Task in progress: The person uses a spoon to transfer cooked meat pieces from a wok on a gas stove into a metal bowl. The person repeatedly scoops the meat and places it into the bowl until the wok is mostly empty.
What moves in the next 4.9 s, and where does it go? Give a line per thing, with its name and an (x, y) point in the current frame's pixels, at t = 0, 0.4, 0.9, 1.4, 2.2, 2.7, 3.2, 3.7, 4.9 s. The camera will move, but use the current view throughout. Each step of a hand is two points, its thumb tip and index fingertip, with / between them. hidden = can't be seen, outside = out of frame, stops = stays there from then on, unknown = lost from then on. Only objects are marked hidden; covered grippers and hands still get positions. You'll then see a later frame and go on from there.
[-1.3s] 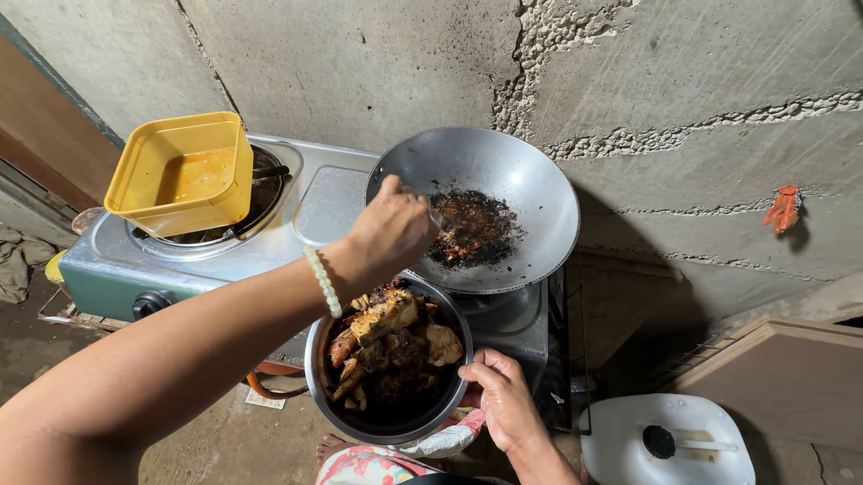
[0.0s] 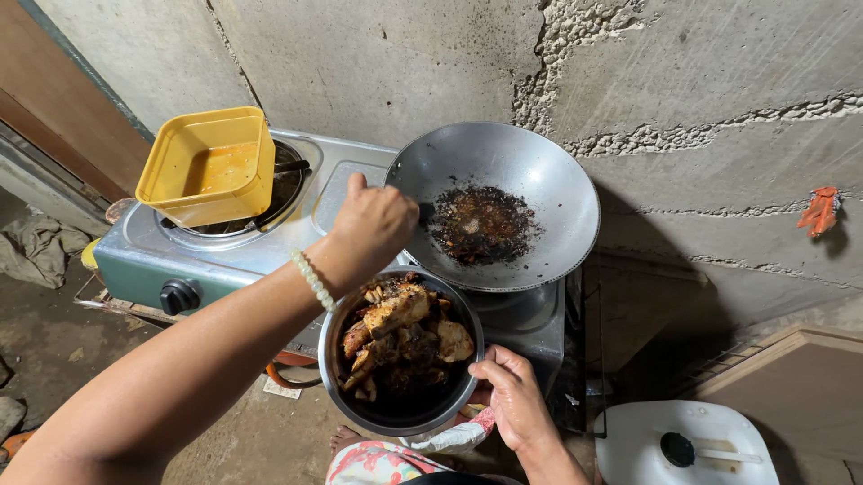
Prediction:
metal spoon: (422, 213) (443, 230) (463, 236) (459, 252) (433, 237) (430, 242) (420, 236) (425, 246) (403, 274)
metal bowl of cooked meat: (402, 352) (399, 354) (401, 354) (402, 358) (401, 354) (405, 356) (403, 355) (397, 349) (428, 360)
small browned meat piece: (464, 251) (463, 253) (469, 258) (466, 269) (454, 267) (454, 269) (457, 268) (459, 268) hidden
left hand: (400, 216)/(389, 231) (420, 231)/(410, 247) (439, 227)/(436, 242) (428, 244)/(432, 254) (371, 226)/(410, 223) (371, 231)/(412, 229) (372, 225)/(403, 223) (371, 244)/(413, 232) (352, 281)/(397, 266)
right hand: (474, 361)/(481, 369) (474, 366)/(476, 371) (478, 368)/(476, 371) (478, 368)/(478, 372) (476, 365)/(489, 376) (479, 363)/(490, 370) (477, 353)/(488, 362) (470, 341)/(483, 350) (505, 346)/(508, 350)

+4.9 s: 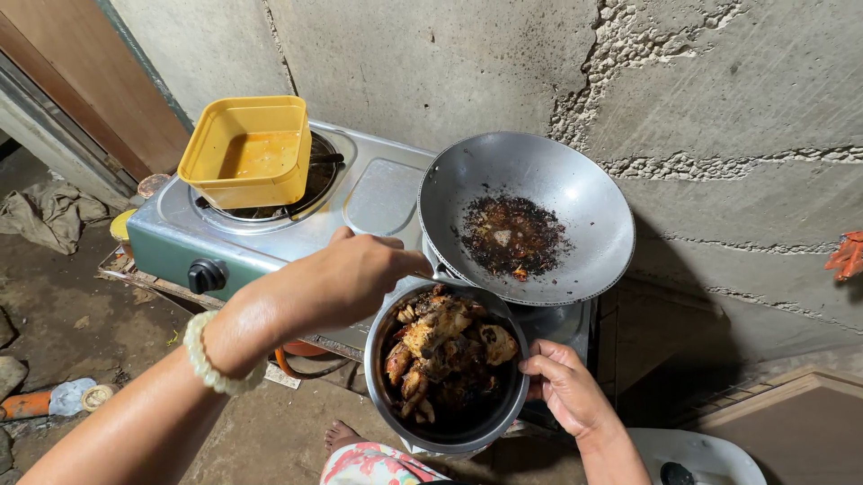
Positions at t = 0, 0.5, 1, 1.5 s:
metal spoon: (442, 279) (497, 246) (478, 268) (463, 257)
left hand: (392, 281)/(436, 271) (447, 236)/(476, 233) (426, 246)/(454, 246) (382, 254)/(437, 243)

